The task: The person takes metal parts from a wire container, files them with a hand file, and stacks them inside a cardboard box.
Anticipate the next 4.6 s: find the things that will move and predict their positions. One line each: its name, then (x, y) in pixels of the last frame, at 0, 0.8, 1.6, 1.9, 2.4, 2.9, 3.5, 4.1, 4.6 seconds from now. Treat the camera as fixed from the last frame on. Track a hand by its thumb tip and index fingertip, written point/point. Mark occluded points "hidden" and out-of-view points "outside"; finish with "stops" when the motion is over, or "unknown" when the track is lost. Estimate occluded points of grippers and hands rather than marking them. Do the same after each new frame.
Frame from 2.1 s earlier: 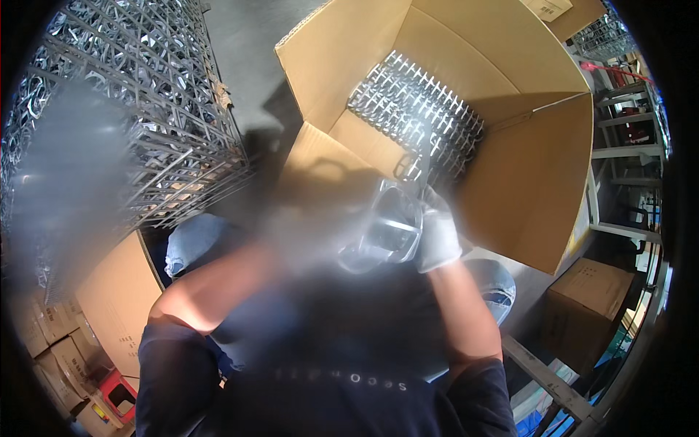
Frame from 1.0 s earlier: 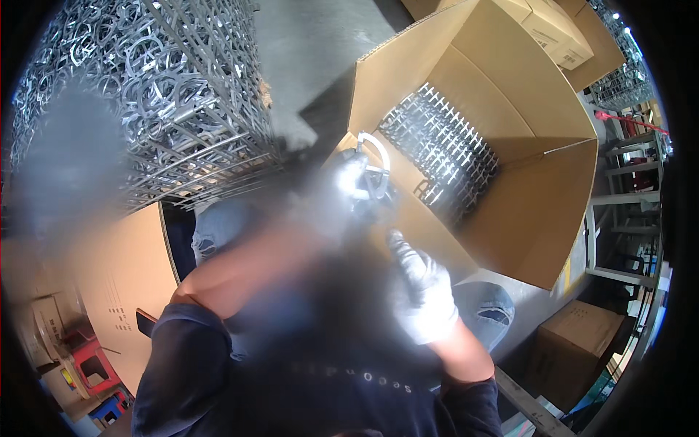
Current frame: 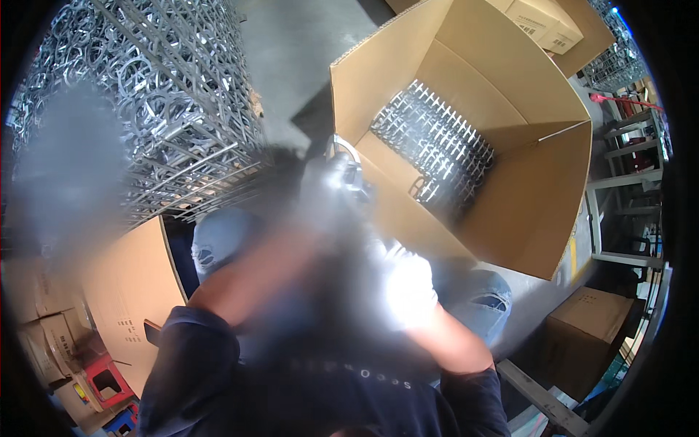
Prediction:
flat metal hand file: (368, 224) (381, 220) (373, 222) (390, 227) (415, 158) (430, 143) (552, 174) (471, 173) (507, 179)
bunch of silver metal frames: (345, 173) (355, 177) (352, 186) (356, 189) (378, 214) (395, 208) (441, 212) (400, 229) (466, 237)
silver metal frame: hidden hidden hidden hidden (404, 258) (404, 264) (511, 223) (434, 255) (497, 232)
left hand: (340, 155)/(347, 160) (347, 163)/(351, 171) (340, 169)/(342, 172) (354, 163)/(367, 172) (327, 180)/(372, 184) (360, 164)/(396, 178) (405, 149)/(432, 160) (407, 206)/(418, 185) (454, 314)/(463, 179)
right hand: (372, 268)/(373, 225) (380, 261)/(375, 224) (375, 269)/(371, 235) (406, 260)/(398, 230) (405, 199)/(398, 188) (418, 202)/(415, 187) (516, 197)/(508, 179) (434, 224)/(435, 219) (488, 207)/(462, 194)

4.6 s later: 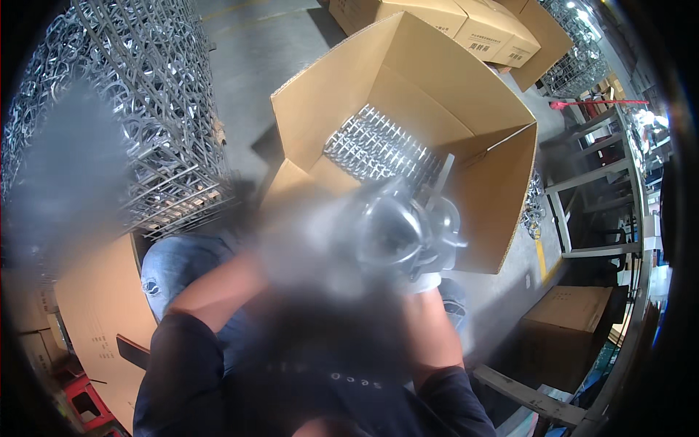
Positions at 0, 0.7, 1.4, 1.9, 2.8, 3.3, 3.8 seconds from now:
flat metal hand file: (440, 184) (413, 180) (440, 178) (409, 178) (401, 184) (371, 233) (342, 255)
bunch of silver metal frames: (384, 229) (344, 218) (343, 193) (318, 194) (317, 200) (304, 188) (313, 196)
silver metal frame: (435, 233) (414, 243) (437, 252) (420, 258) (416, 264) (414, 318) (394, 305)
left hand: (373, 294)/(386, 184) (295, 218)/(347, 178) (288, 186)/(326, 187) (275, 162)/(331, 176) (278, 163)/(329, 169) (265, 156)/(324, 164) (306, 180)/(335, 178)
right hand: (424, 211)/(398, 201) (404, 224)/(386, 217) (427, 221)/(418, 218) (409, 247)/(395, 241) (400, 253)/(389, 248) (384, 274)/(359, 284) (352, 291)/(336, 293)

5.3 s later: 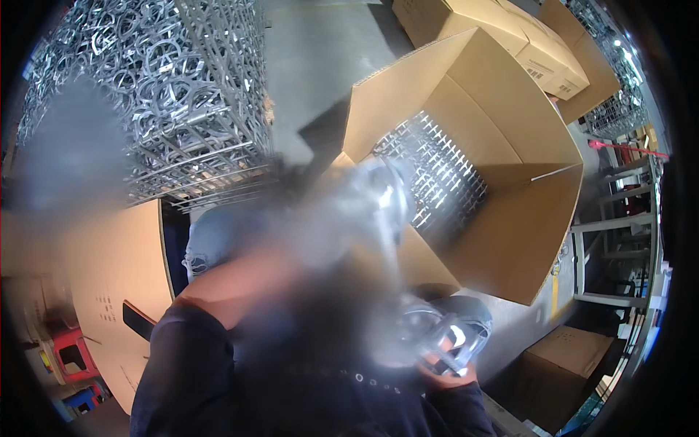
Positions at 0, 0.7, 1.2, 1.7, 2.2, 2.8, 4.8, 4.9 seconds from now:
flat metal hand file: (389, 251) (400, 258) (374, 262) (505, 238) (522, 254) (491, 230) (376, 248) (367, 243)
bunch of silver metal frames: (374, 199) (365, 174) (354, 164) (376, 197) (386, 214) (381, 209) (372, 198) (345, 166)
silver metal frame: (442, 339) (439, 352) (440, 335) (467, 328) (440, 314) (433, 320) (406, 322) (405, 328)
left hand: (367, 192)/(401, 168) (310, 130)/(378, 139) (291, 127)/(370, 135) (305, 137)/(396, 171) (343, 154)/(399, 188) (360, 165)/(392, 190) (373, 201)/(371, 169) (329, 134)/(355, 143)
right hand: (382, 282)/(369, 301) (389, 310)/(372, 327) (414, 310)/(401, 329) (465, 298)/(454, 283) (456, 283)/(459, 266) (444, 295)/(434, 268) (383, 299)/(360, 286) (383, 301)/(355, 294)

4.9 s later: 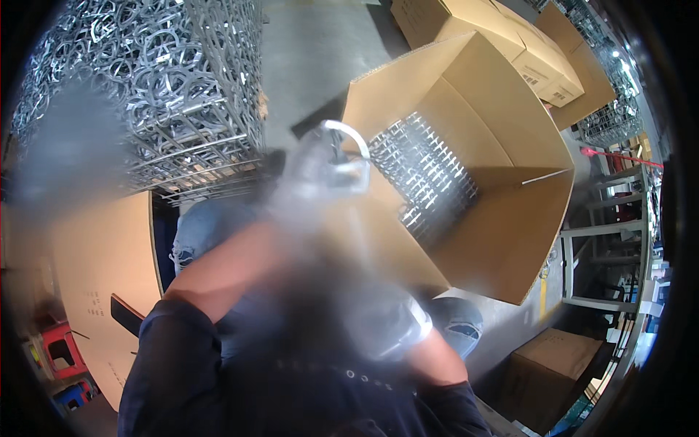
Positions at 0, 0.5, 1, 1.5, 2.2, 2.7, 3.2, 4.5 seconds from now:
flat metal hand file: (358, 240) (475, 228) (472, 225) (471, 226) (486, 225) (432, 203) (449, 213) (485, 208)
bunch of silver metal frames: (339, 162) (356, 190) (361, 198) (363, 206) (379, 227) (373, 248) (380, 251) (389, 222)
silver metal frame: (395, 326) (438, 321) (436, 322) (434, 323) (409, 283) (403, 272) (407, 281) (491, 276)
left hand: (324, 129)/(350, 139) (306, 139)/(369, 163) (307, 139)/(375, 164) (311, 142)/(384, 169) (366, 183)/(398, 213) (374, 215)/(394, 230) (376, 202)/(391, 211) (370, 166)/(410, 192)
right hand: (373, 298)/(345, 291) (442, 296)/(422, 270) (435, 291)/(423, 266) (432, 293)/(421, 269) (438, 261)/(430, 246) (397, 247)/(412, 232) (414, 249)/(422, 240) (477, 248)/(459, 247)

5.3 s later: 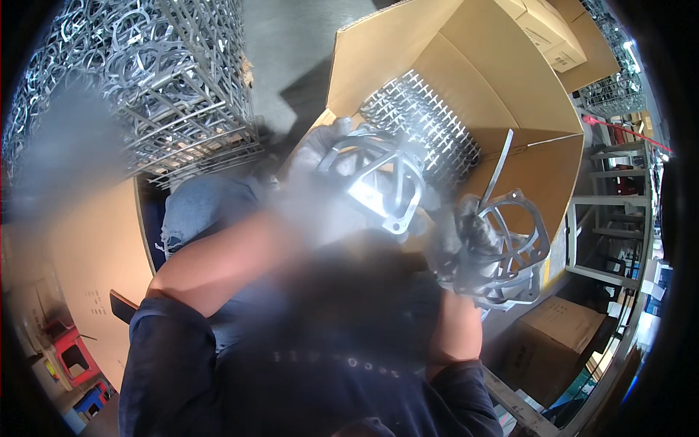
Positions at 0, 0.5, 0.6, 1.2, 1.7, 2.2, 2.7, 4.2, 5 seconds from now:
flat metal hand file: (496, 172) (493, 174) (492, 174) (490, 172) (488, 174) (490, 174) (489, 175) (487, 184) (431, 166)
bunch of silver metal frames: (377, 184) (383, 185) (381, 184) (381, 170) (384, 165) (387, 171) (386, 180) (393, 198) (385, 222)
silver metal frame: (505, 249) (501, 253) (500, 254) (496, 255) (494, 256) (494, 259) (492, 262) (458, 289) (411, 248)
left hand: (339, 119)/(394, 145) (330, 115)/(400, 139) (341, 117)/(410, 142) (351, 123)/(390, 139) (348, 114)/(394, 130) (350, 117)/(397, 135) (352, 124)/(410, 145) (355, 127)/(410, 169) (401, 234)/(411, 183)
right hand: (484, 222)/(468, 223) (480, 230)/(464, 233) (480, 230)/(464, 235) (472, 229)/(456, 230) (474, 229)/(456, 231) (474, 230)/(459, 246) (473, 238)/(461, 242) (458, 238)/(443, 233) (408, 225)/(423, 213)

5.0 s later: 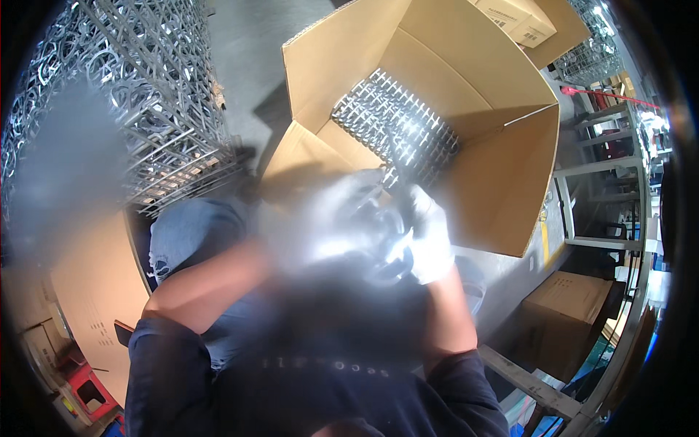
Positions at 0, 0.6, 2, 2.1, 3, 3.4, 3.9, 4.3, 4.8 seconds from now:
flat metal hand file: (396, 162) (408, 181) (427, 158) (420, 168) (427, 165) (409, 207) (405, 219) (392, 284) (387, 303)
bunch of silver metal frames: (355, 224) (359, 225) (359, 230) (360, 229) (370, 210) (370, 202) (358, 194) (367, 205) (367, 214)
silver metal frame: (388, 246) (387, 250) (391, 231) (390, 233) (387, 215) (387, 214) (389, 215) (386, 227) (388, 228)
left hand: (372, 234)/(378, 182) (368, 260)/(376, 191) (355, 191)/(380, 193) (362, 195)/(385, 191) (345, 181)/(363, 173) (349, 205)/(357, 196) (344, 178)/(363, 168) (351, 209)/(367, 186) (368, 233)/(374, 193)
right hand: (381, 223)/(396, 210) (378, 230)/(399, 205) (393, 206)/(416, 202) (391, 209)/(408, 209) (398, 195)/(405, 195) (393, 213)/(405, 205) (393, 225)/(412, 209) (379, 228)/(398, 225) (377, 228)/(393, 235)

